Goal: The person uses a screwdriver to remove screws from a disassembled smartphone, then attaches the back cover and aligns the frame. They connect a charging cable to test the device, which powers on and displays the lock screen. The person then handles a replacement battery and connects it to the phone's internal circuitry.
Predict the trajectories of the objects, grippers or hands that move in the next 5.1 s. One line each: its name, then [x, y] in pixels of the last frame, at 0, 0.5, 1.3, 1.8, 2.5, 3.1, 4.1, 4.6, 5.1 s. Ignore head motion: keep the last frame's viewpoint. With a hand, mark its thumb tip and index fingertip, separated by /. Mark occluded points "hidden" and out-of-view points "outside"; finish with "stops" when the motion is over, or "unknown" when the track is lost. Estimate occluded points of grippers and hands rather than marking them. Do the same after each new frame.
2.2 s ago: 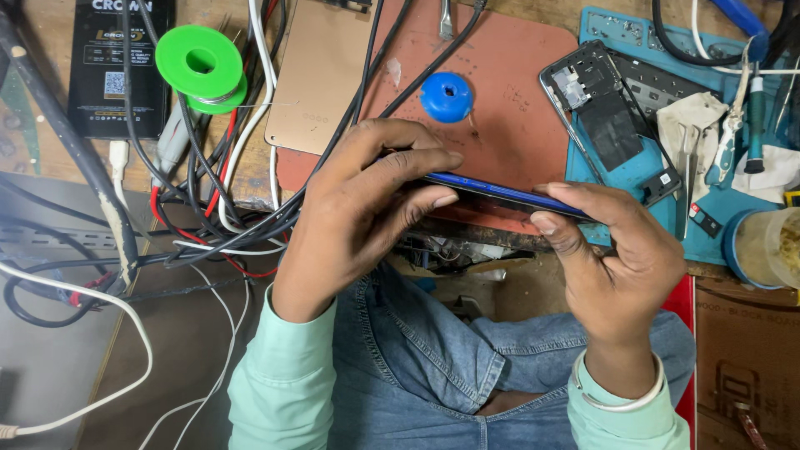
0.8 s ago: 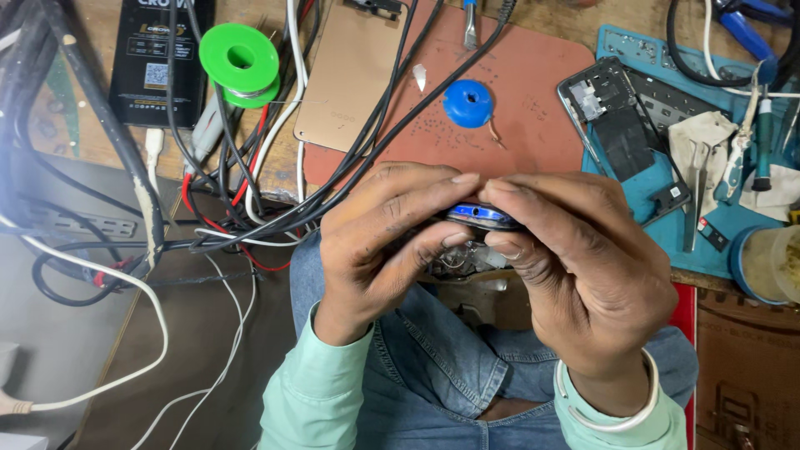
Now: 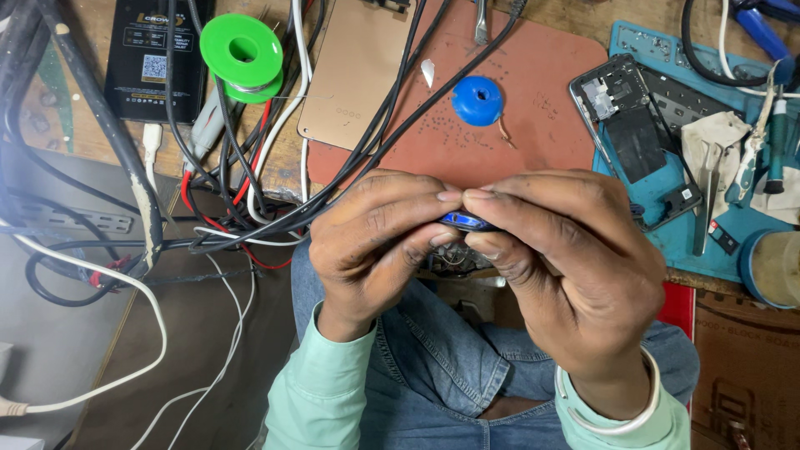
blue smartphone with cracked screen: [465, 221] [450, 216] [482, 198] [506, 199] [523, 200] [541, 203] [454, 193] [445, 191] [505, 198]
left hand: [447, 232]/[441, 197] [456, 235]/[445, 189] [448, 215]/[438, 184] [491, 210]/[489, 179] [509, 215]/[511, 175] [511, 219]/[531, 182] [565, 217]/[574, 183] [574, 214]/[595, 173] [480, 211]/[485, 180]
right hand: [467, 243]/[483, 194] [470, 227]/[475, 194] [512, 208]/[521, 171] [514, 210]/[525, 180] [554, 218]/[570, 180] [552, 209]/[563, 190] [597, 218]/[607, 187] [586, 216]/[600, 196] [519, 211]/[531, 178]

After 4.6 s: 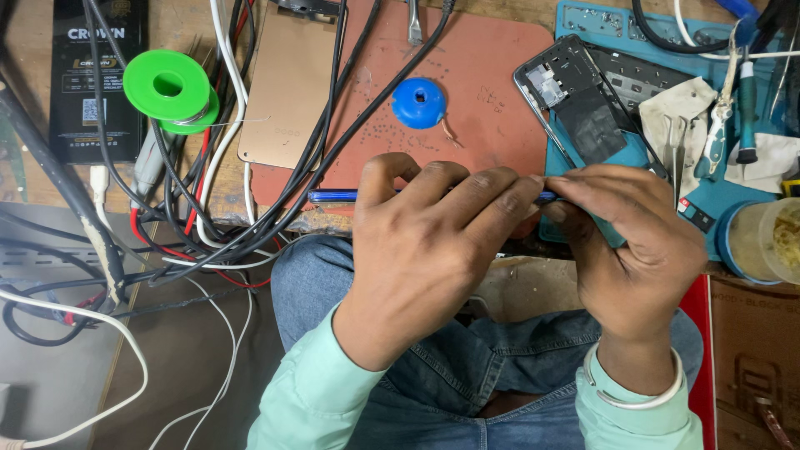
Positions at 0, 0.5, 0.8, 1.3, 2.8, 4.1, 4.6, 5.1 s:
blue smartphone with cracked screen: [400, 194] [456, 196] [458, 197] [496, 216] [467, 202] [471, 198] stops
left hand: [527, 206]/[540, 162] [430, 212]/[429, 181] [432, 212]/[434, 177] [458, 249]/[429, 223] [447, 219]/[442, 198] [447, 216]/[444, 183] [449, 216]/[445, 181] [450, 209]/[444, 171]
right hand: [552, 204]/[560, 182] [474, 207]/[481, 173] [476, 210]/[483, 177] [492, 253]/[515, 208] [478, 215]/[486, 188] [507, 214]/[505, 197] [502, 213]/[512, 197] [502, 210]/[510, 193]

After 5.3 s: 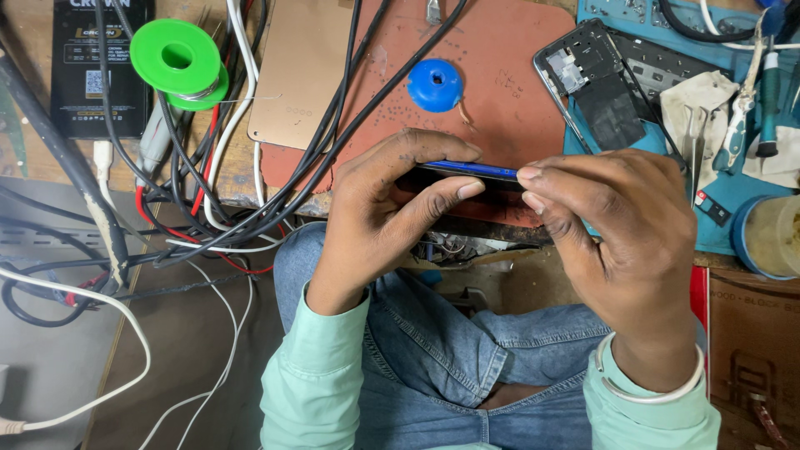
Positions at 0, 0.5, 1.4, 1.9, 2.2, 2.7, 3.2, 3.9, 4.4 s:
blue smartphone with cracked screen: [498, 175] [518, 186] [440, 124] [429, 133] [419, 136] [419, 140] [427, 117] [463, 101] [472, 111]
SIM tray with red and white card: [712, 209] [712, 209] [705, 209] [696, 212] [693, 213] [697, 211] [705, 217] [508, 201] [502, 213]
left hand: [470, 191]/[467, 156] [467, 199]/[453, 161] [456, 198]/[426, 95] [449, 207]/[419, 115] [443, 211]/[406, 122] [439, 216]/[408, 130] [447, 184]/[413, 86] [470, 147]/[432, 51] [472, 162]/[430, 60]
right hand: [524, 193]/[534, 173] [746, 202]/[763, 181] [714, 219]/[725, 212] [695, 224]/[711, 225] [698, 225]/[721, 226] [699, 217]/[713, 217] [718, 222]/[727, 222] [527, 217]/[532, 198] [520, 224]/[520, 208]

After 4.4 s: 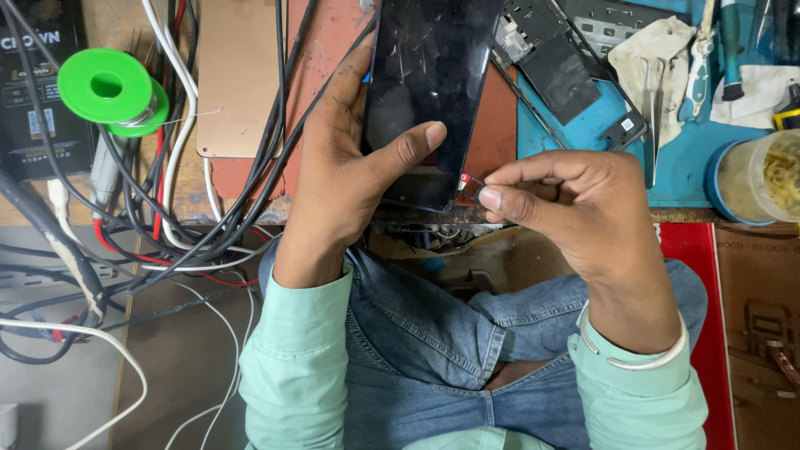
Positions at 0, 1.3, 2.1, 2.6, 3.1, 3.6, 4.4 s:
blue smartphone with cracked screen: [428, 87] [407, 75] [391, 72] [385, 71] [375, 73] [383, 72] [376, 76]
SIM tray with red and white card: [471, 186] [477, 164] hidden hidden hidden hidden hidden
left hand: [434, 139]/[378, 41] [433, 129]/[362, 44] [418, 124]/[340, 37] [415, 121]/[337, 31] [411, 117]/[327, 43] [413, 120]/[334, 40] [410, 123]/[335, 43]
right hand: [493, 195]/[492, 179] [491, 166]/[498, 149] [441, 206]/[465, 161] [435, 202]/[463, 146] [433, 195]/[454, 158] [444, 205]/[476, 172] [440, 206]/[464, 183]

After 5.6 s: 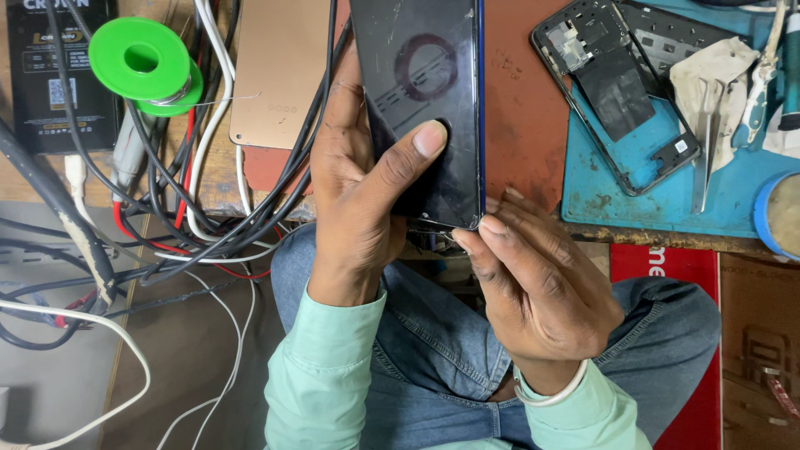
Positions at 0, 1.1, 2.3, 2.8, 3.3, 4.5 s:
blue smartphone with cracked screen: [421, 98] [427, 88] [527, 115] [523, 141] [413, 139] [433, 133]
left hand: [439, 138]/[385, 42] [454, 134]/[375, 35] [492, 193]/[457, 54] [469, 182]/[447, 65] [409, 142]/[446, 117] [441, 154]/[461, 125]
right hand: [465, 240]/[492, 219] [482, 215]/[504, 185] [556, 130]/[552, 118] [625, 101]/[609, 72] [492, 246]/[478, 210] [364, 201]/[370, 167]

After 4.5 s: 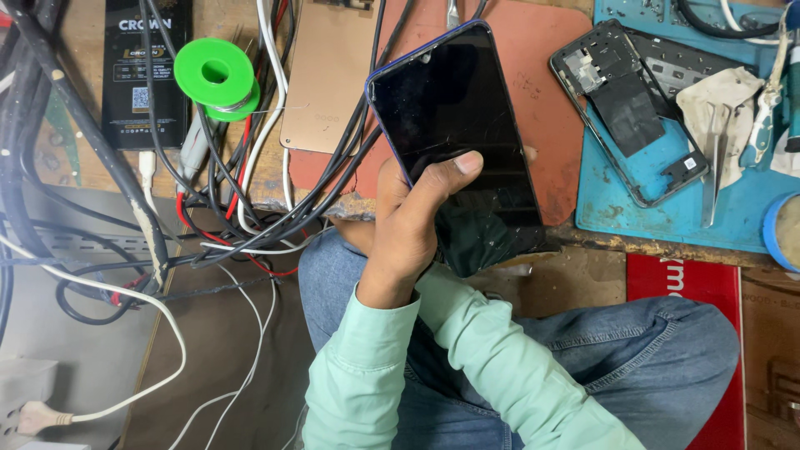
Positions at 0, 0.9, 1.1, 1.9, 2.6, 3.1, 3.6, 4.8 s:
blue smartphone with cracked screen: [458, 145] [459, 146] [459, 146] [441, 141] [437, 141] [434, 140] [434, 138] [431, 134]
white charging cable with green tip: [242, 225] [255, 215] [265, 221] [276, 231] [330, 266] [354, 269] [351, 265] [350, 261]
left hand: [465, 164]/[483, 139] [470, 162]/[486, 152] [470, 166]/[489, 147] [441, 147]/[473, 117] [433, 137]/[469, 108] [416, 114]/[453, 82] [413, 113]/[459, 85] [430, 127]/[466, 94]
right hand: [386, 211]/[393, 179] [420, 207]/[423, 180] [423, 203]/[424, 179] [538, 319]/[533, 297] [572, 315]/[585, 248] [504, 290]/[518, 244] [502, 280]/[522, 253] [498, 267]/[519, 242]

